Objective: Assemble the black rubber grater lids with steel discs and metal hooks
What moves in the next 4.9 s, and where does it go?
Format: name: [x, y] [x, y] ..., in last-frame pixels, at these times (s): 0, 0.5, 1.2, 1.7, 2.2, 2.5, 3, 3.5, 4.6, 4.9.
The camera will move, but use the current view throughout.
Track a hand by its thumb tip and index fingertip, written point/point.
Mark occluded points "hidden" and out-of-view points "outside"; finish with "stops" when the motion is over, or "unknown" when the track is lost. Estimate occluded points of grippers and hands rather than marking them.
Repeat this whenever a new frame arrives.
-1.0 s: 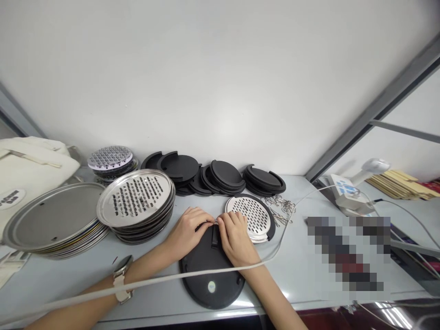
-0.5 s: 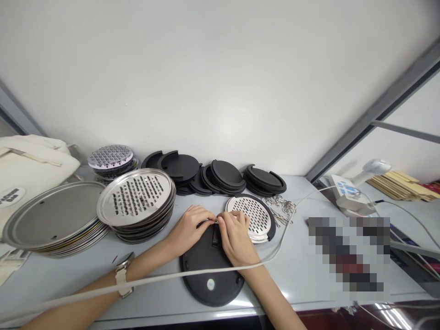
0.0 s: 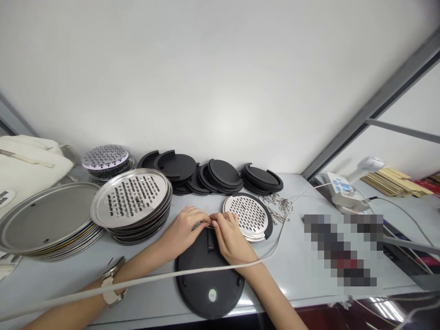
right hand: [216, 223]/[210, 226] [217, 226]/[210, 230] [219, 229]/[208, 229] [216, 227]/[209, 229] [218, 229]/[208, 227] [218, 229]/[208, 228] [218, 230]/[210, 231] stops

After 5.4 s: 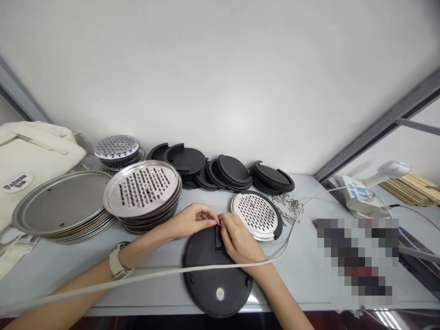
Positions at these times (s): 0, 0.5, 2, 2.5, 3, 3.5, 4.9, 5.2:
left hand: [218, 223]/[219, 224] [217, 223]/[218, 223] [217, 223]/[219, 223] [217, 223]/[219, 224] [219, 224]/[218, 225] [219, 223]/[221, 224] [220, 222]/[213, 227] [220, 225]/[213, 232]
right hand: [224, 226]/[219, 231] [224, 226]/[216, 227] [226, 226]/[216, 223] [226, 228]/[214, 223] [225, 228]/[213, 221] [227, 227]/[216, 221] [223, 223]/[221, 230] [222, 223]/[221, 230]

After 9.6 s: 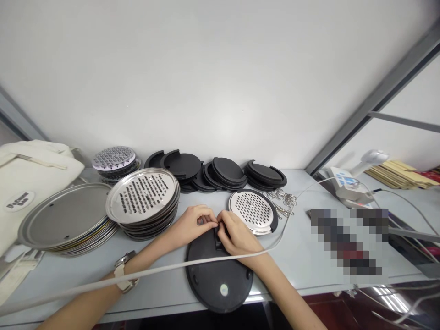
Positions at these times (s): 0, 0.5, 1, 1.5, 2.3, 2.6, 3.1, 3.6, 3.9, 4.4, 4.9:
black round rubber grater lid: [219, 269] [220, 268] [219, 268] [220, 268] [220, 268] [220, 267] [220, 267] [220, 267] [220, 266] [217, 260] [210, 247]
small metal hook: [218, 224] [218, 224] [218, 222] [219, 223] [219, 224] [219, 223] [218, 223] [219, 223] [219, 222] [218, 219] [212, 210]
left hand: [217, 223]/[216, 227] [216, 225]/[216, 227] [216, 220]/[218, 222] [217, 221]/[219, 224] [218, 224]/[219, 225] [219, 225]/[218, 225] [219, 224]/[218, 225] [219, 223]/[218, 225] [218, 222]/[218, 224] [216, 219]/[217, 221] [209, 210]/[212, 213]
right hand: [222, 225]/[219, 228] [223, 227]/[221, 229] [222, 227]/[221, 228] [223, 226]/[222, 229] [223, 226]/[221, 229] [224, 227]/[221, 230] [223, 223]/[220, 228] [223, 223]/[221, 228] [223, 222]/[221, 228] [221, 219]/[218, 221] [215, 207]/[213, 211]

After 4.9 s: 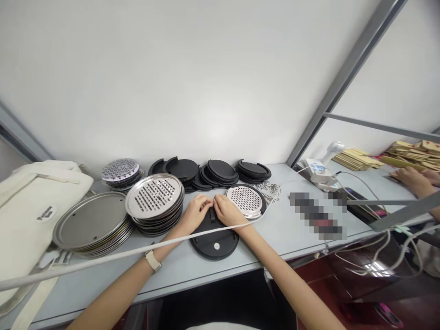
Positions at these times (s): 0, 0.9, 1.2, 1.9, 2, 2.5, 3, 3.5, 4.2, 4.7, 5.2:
small metal hook: [212, 204] [216, 206] stops
left hand: [211, 204]/[213, 205] [209, 210]/[213, 215] [210, 211]/[213, 216] [214, 211]/[215, 215] [213, 210]/[216, 214] [213, 210]/[219, 214] stops
right hand: [215, 201]/[214, 205] [221, 203]/[217, 205] [228, 219]/[222, 209] [226, 228]/[218, 214] [226, 227]/[219, 215] [226, 224]/[219, 215] [226, 224]/[219, 214] [225, 225]/[218, 211] [225, 224]/[219, 214] [225, 224]/[219, 216] [224, 223]/[224, 204]

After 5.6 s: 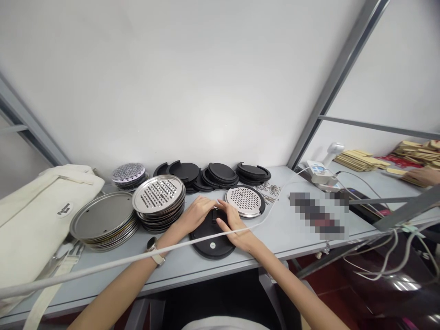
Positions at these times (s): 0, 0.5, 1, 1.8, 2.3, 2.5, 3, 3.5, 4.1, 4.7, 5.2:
right hand: [220, 220]/[220, 200] [220, 219]/[219, 201] [222, 219]/[219, 204] [223, 218]/[219, 206] [224, 217]/[220, 206] [224, 217]/[220, 207] stops

